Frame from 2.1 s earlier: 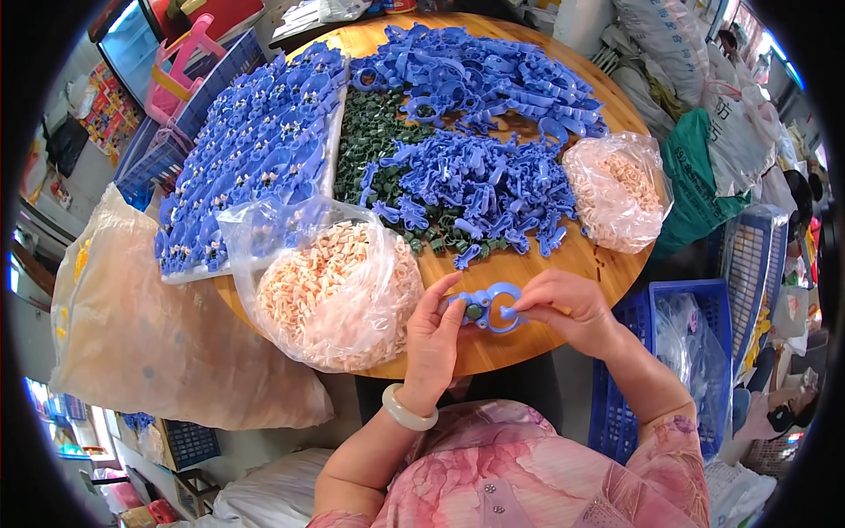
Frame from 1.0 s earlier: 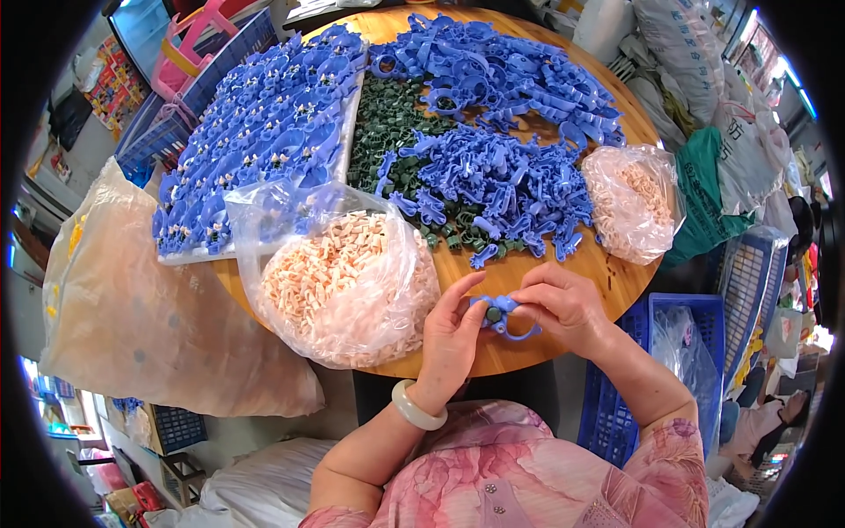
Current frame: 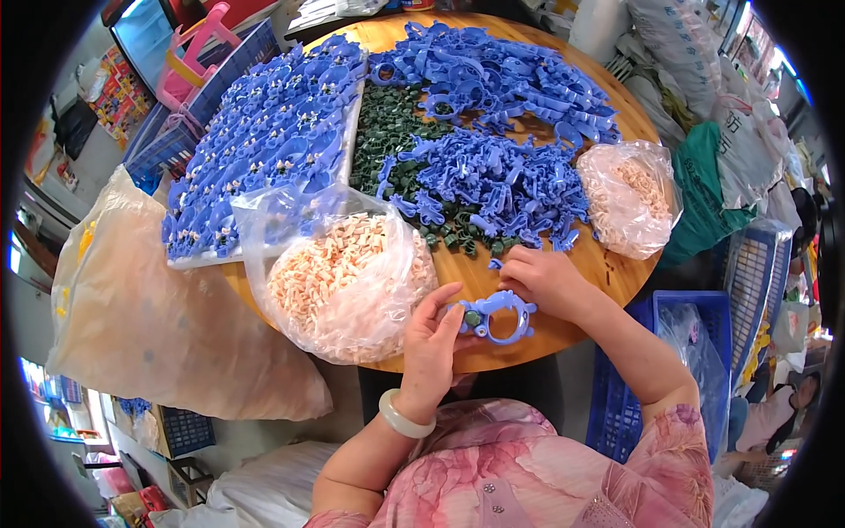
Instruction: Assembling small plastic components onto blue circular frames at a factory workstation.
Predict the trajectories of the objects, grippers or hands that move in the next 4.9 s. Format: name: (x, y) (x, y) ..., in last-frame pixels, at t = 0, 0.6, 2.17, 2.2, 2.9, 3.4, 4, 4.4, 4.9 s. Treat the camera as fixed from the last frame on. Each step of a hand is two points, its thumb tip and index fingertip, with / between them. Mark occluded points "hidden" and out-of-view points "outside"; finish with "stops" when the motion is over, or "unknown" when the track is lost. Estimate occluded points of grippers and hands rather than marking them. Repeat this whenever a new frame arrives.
blue ring frame: (495, 318) hidden (503, 306) (502, 306) (512, 306) (513, 306) (510, 304) (517, 318) (528, 332)
small blue plastic clip: (496, 265) (534, 292) (512, 330) (511, 330) (513, 330) (513, 329) (516, 330) hidden hidden
right hand: (508, 285)/(508, 276) (544, 301)/(549, 295) (516, 340)/(520, 328) (516, 341)/(520, 328) (519, 339)/(522, 327) (518, 338)/(519, 325) (520, 338)/(528, 323) (537, 335)/(538, 298) (550, 330)/(564, 316)

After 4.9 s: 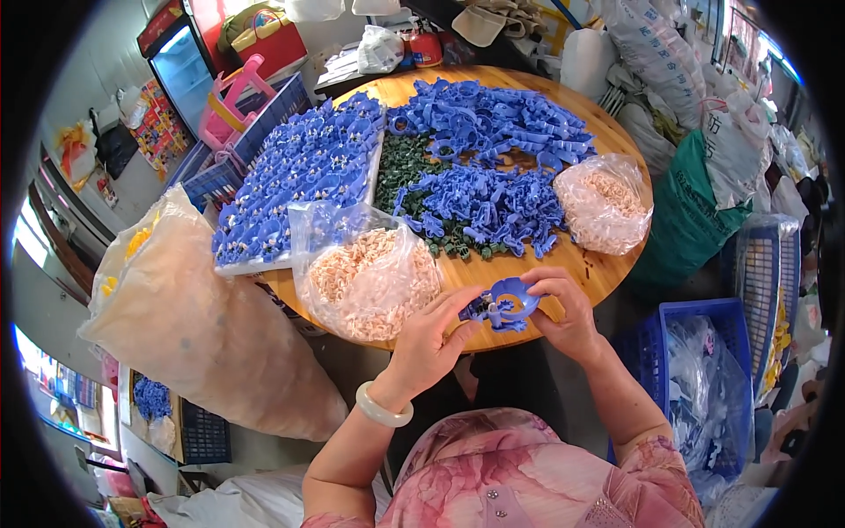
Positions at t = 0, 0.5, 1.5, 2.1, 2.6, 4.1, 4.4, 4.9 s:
blue ring frame: (504, 305) (440, 228) (332, 142) (341, 142) hidden hidden hidden hidden
small dark green cap: hidden hidden hidden hidden hidden hidden (502, 251) (512, 280)
left hand: (473, 323)/(480, 288) (411, 265)/(401, 225) (339, 149)/(324, 138) (347, 165)/(332, 152) (418, 133)/(415, 127) (452, 280)/(457, 260) (439, 284)/(460, 270) (438, 282)/(458, 270)
right hand: (528, 310)/(532, 288) (525, 282)/(519, 258) (527, 296)/(523, 291) (518, 296)/(515, 290) (514, 298)/(510, 292) (499, 296)/(492, 297) (509, 259)/(507, 249) (518, 285)/(514, 277)

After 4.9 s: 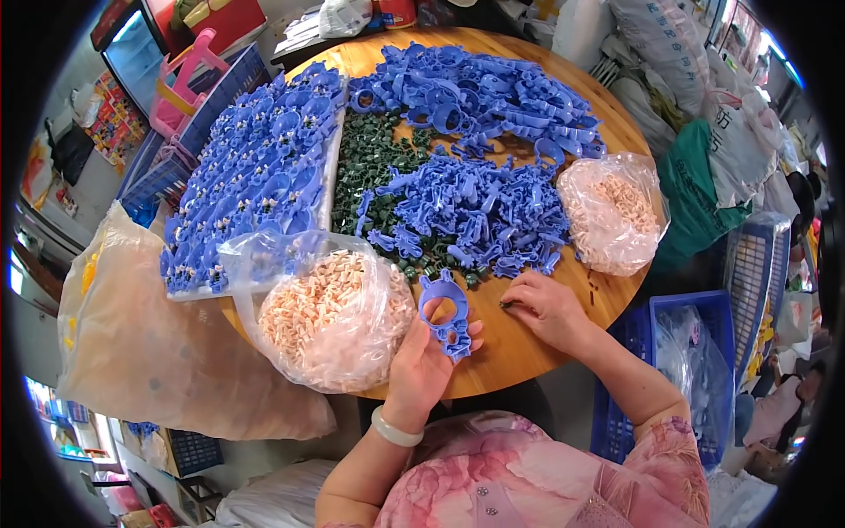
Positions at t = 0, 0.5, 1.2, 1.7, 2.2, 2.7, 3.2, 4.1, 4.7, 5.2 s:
blue ring frame: (446, 315) (451, 316) (459, 308) (461, 313) (467, 319) (468, 335) (471, 326) (452, 332) (450, 338) (451, 340)
small dark green cap: (506, 304) (504, 302) (475, 333) (469, 338) (472, 346) (472, 343) (478, 343) (468, 345) (467, 350) hidden
left hand: (418, 319)/(442, 297) (424, 320)/(449, 298) (453, 328)/(455, 290) (461, 335)/(461, 294) (459, 339)/(466, 305) (452, 333)/(465, 308) (457, 333)/(471, 302) (461, 361)/(451, 310) (461, 368)/(447, 314) (467, 374)/(450, 319)
right hand: (512, 310)/(508, 301) (513, 312)/(512, 305) (484, 343)/(485, 335) (484, 351)/(476, 339) (483, 362)/(480, 351) (343, 297)/(337, 291) (348, 284)/(347, 278) (472, 354)/(466, 337) (471, 360)/(461, 344) (468, 366)/(450, 346)

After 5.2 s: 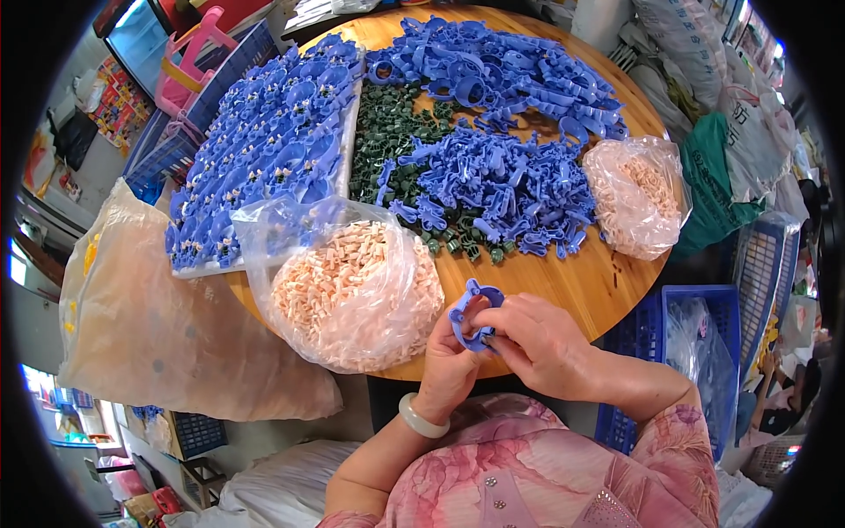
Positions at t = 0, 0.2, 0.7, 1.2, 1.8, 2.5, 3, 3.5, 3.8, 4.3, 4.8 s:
blue ring frame: (475, 317) (473, 314) (472, 311) (474, 314) (474, 309) (473, 306) (506, 279) (502, 276) (475, 299) stops
small peach plastic peg: hidden hidden hidden hidden hidden hidden hidden hidden (548, 291) (510, 310) (518, 305)
left hand: (492, 353)/(475, 295) (489, 353)/(471, 294) (484, 346)/(468, 289) (491, 352)/(470, 294) (486, 345)/(470, 290) (483, 330)/(480, 285) (509, 300)/(506, 263) (508, 307)/(504, 269) (477, 329)/(477, 281) stops
right hand: (495, 345)/(479, 322) (491, 345)/(473, 325) (499, 336)/(500, 330) (496, 346)/(492, 339) (496, 338)/(492, 328) (635, 180)/(631, 175) unknown

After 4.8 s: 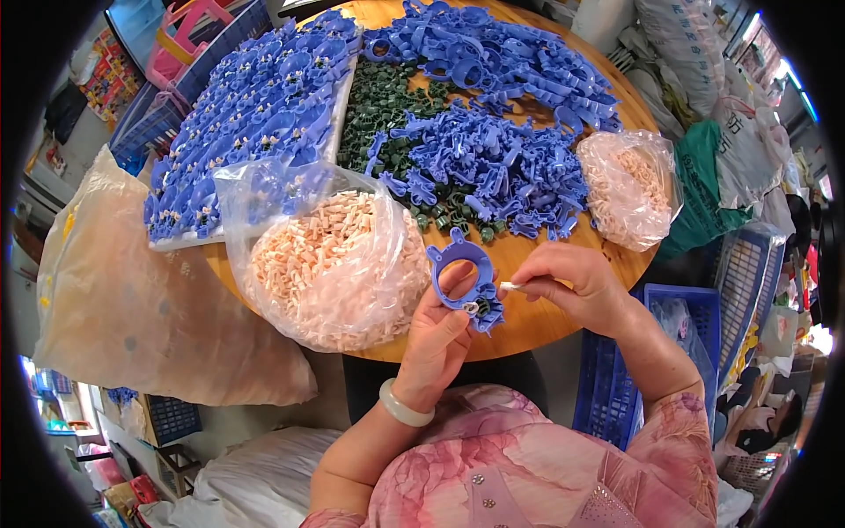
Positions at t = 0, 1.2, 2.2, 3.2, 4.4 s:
blue ring frame: (463, 280) (474, 282) (477, 282) (482, 291) (500, 298)
small dark green cap: (485, 308) (494, 311) (495, 307) (500, 316) (506, 326)
small peach plastic peg: (471, 308) (481, 311) (483, 309) (487, 318) (495, 322)
small peach plastic peg: (510, 285) (496, 294) (498, 292) (499, 300) (516, 315)
left hand: (467, 310)/(467, 263) (479, 315)/(476, 267) (481, 314)/(475, 264) (490, 330)/(475, 270) (484, 317)/(508, 282)
right hand: (528, 286)/(518, 279) (523, 293)/(512, 294) (517, 308)/(513, 295) (508, 312)/(509, 301) (501, 272)/(496, 253)

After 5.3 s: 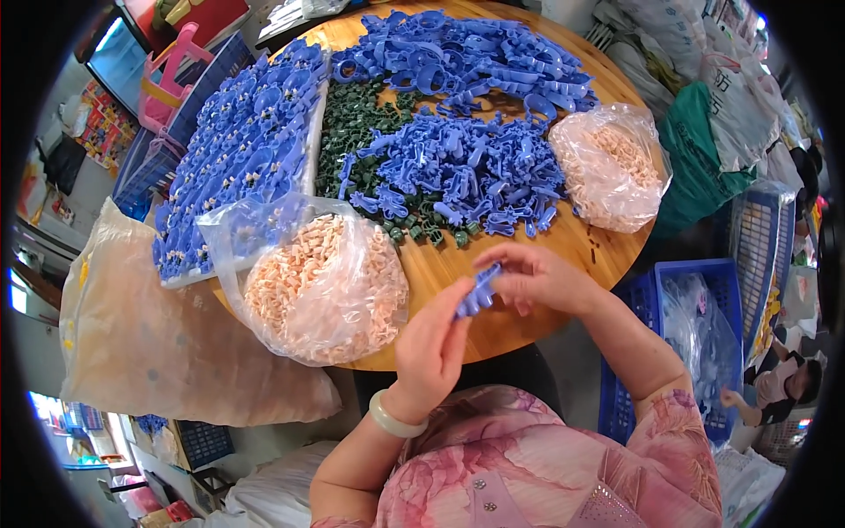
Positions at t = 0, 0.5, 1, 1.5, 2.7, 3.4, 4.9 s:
small dark green cap: (470, 311) (463, 303) (453, 301) (452, 297) (460, 296) (462, 295) (453, 295)
small blue plastic clip: hidden hidden (503, 229) (516, 229) (476, 282) (472, 282) (482, 277)
left hand: (463, 317)/(464, 284) (447, 296)/(449, 267) (440, 293)/(442, 266) (438, 286)/(440, 263) (447, 287)/(445, 261) (450, 285)/(448, 259) (436, 285)/(437, 262)
right hand: (492, 286)/(478, 267) (491, 284)/(499, 293) (515, 240)/(517, 228) (530, 242)/(517, 227) (490, 287)/(484, 278) (490, 292)/(480, 274) (533, 249)/(528, 238)

